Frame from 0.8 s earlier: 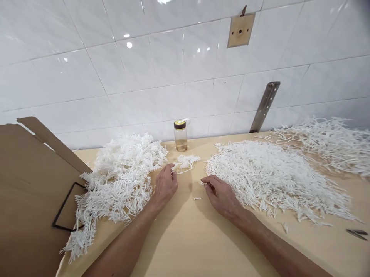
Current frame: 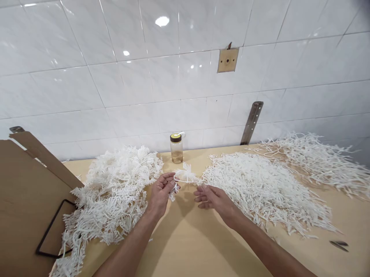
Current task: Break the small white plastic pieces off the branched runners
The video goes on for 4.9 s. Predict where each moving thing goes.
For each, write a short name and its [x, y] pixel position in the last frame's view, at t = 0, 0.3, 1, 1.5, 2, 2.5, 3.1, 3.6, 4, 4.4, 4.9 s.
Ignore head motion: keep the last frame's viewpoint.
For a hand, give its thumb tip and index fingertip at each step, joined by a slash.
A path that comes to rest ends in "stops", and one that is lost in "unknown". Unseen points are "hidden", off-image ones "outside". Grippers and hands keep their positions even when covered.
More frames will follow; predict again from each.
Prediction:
white branched plastic runner cluster: [186, 175] [193, 175] [195, 180] [192, 185] [202, 188] [205, 195] [202, 192] [202, 195] [198, 197] [195, 191] [198, 193]
small white plastic sprig: [173, 192] [175, 203] [170, 212] stops
left hand: [176, 182]/[174, 175] [184, 194]/[184, 186] [194, 199]/[203, 188] [184, 179]/[185, 187] [196, 187]/[196, 186] [203, 193]/[201, 196] [198, 189]/[196, 192] [203, 198]/[199, 194] [201, 197]/[195, 194] [197, 189]/[188, 190] [196, 190]/[193, 192]
right hand: [202, 185]/[197, 191] [202, 175]/[202, 178] [198, 188]/[194, 188] [204, 178]/[200, 175] [207, 181]/[208, 181] [210, 191]/[211, 190] [206, 196]/[211, 196] [206, 197]/[208, 197] [203, 191]/[206, 197] [200, 199]/[199, 191] [208, 194]/[206, 192]

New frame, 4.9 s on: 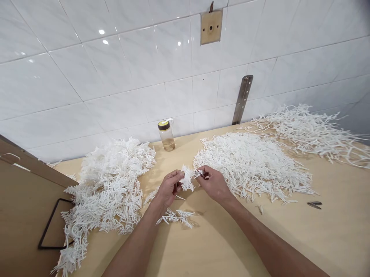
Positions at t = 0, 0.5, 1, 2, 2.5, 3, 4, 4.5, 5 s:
white branched plastic runner cluster: [188, 178] [181, 175] [179, 173] [192, 176] [192, 175] [188, 176] [191, 180] [192, 178] [188, 174]
right hand: [197, 177]/[196, 175] [197, 170]/[198, 175] [195, 172]/[194, 182] [196, 173]/[197, 176] [197, 176]/[196, 173] [196, 180]/[195, 177] [193, 173]/[196, 172] [194, 173]/[197, 175] [190, 180]/[192, 178]

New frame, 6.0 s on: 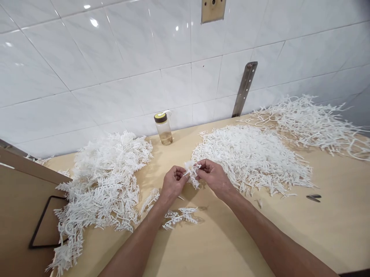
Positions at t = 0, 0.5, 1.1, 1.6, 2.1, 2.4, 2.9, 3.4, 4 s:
white branched plastic runner cluster: [193, 174] [189, 170] [186, 173] [182, 172] [187, 173] [188, 174] [188, 176] [191, 182] [187, 182]
left hand: [191, 175]/[186, 172] [188, 170]/[187, 176] [183, 171]/[182, 171] [180, 168]/[178, 171] [184, 172]/[188, 173] [184, 173]/[187, 176] [188, 174]/[187, 177] [191, 172]/[188, 174] [188, 171]/[184, 178]
right hand: [196, 172]/[196, 168] [194, 174]/[194, 171] [193, 178]/[189, 175] [197, 177]/[190, 177] [192, 169]/[189, 170] [190, 171]/[191, 176] [191, 169]/[196, 177] [191, 169]/[196, 176] [192, 170]/[194, 174]

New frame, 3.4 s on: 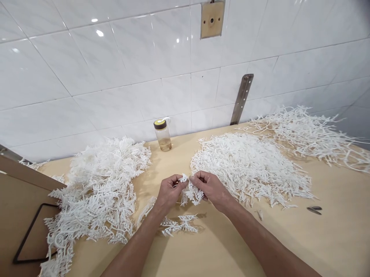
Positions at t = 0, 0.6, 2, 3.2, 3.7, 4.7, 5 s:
left hand: [190, 181]/[187, 183] [187, 180]/[183, 186] [192, 183]/[186, 182] [183, 186]/[189, 182] [187, 184]/[190, 181] [189, 184]/[191, 181] [188, 181]/[188, 184]
right hand: [190, 177]/[195, 185] [191, 178]/[193, 183] [198, 178]/[195, 179] [188, 185]/[191, 183] [194, 181]/[192, 182] stops

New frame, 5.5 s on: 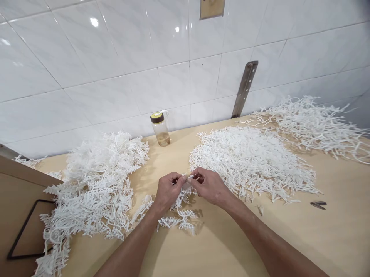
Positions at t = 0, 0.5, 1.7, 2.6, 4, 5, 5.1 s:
white branched plastic runner cluster: [184, 193] [188, 197] [188, 198] [189, 195] [187, 199] [190, 198] [190, 198]
left hand: [186, 176]/[184, 184] [189, 182]/[189, 185] [187, 182]/[189, 187] [185, 180]/[188, 184] [185, 184]/[182, 190] stops

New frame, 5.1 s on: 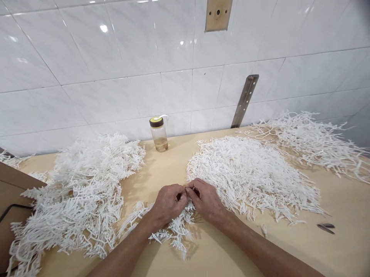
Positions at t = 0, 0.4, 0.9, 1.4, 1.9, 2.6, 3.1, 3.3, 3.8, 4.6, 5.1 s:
white branched plastic runner cluster: [186, 212] [185, 204] [185, 208] [185, 208] [184, 209] [183, 204] [183, 209] [182, 210] [186, 210] [188, 214] [188, 201]
left hand: [182, 196]/[180, 203] [183, 190]/[180, 200] [183, 189]/[183, 197] [182, 189]/[181, 197] [183, 191]/[179, 199] [184, 187]/[182, 195] [185, 188]/[184, 197] [185, 188]/[185, 198] [186, 189]/[184, 198] [187, 190]/[184, 202] [185, 186]/[184, 195]
right hand: [190, 189]/[186, 192] [195, 183]/[194, 188] [188, 186]/[186, 187] [189, 188]/[185, 187] [191, 186]/[188, 190] [201, 179]/[200, 178] [191, 191]/[186, 188] [192, 192]/[186, 188] [193, 188]/[192, 191] [194, 191]/[193, 194] [198, 179]/[200, 186]

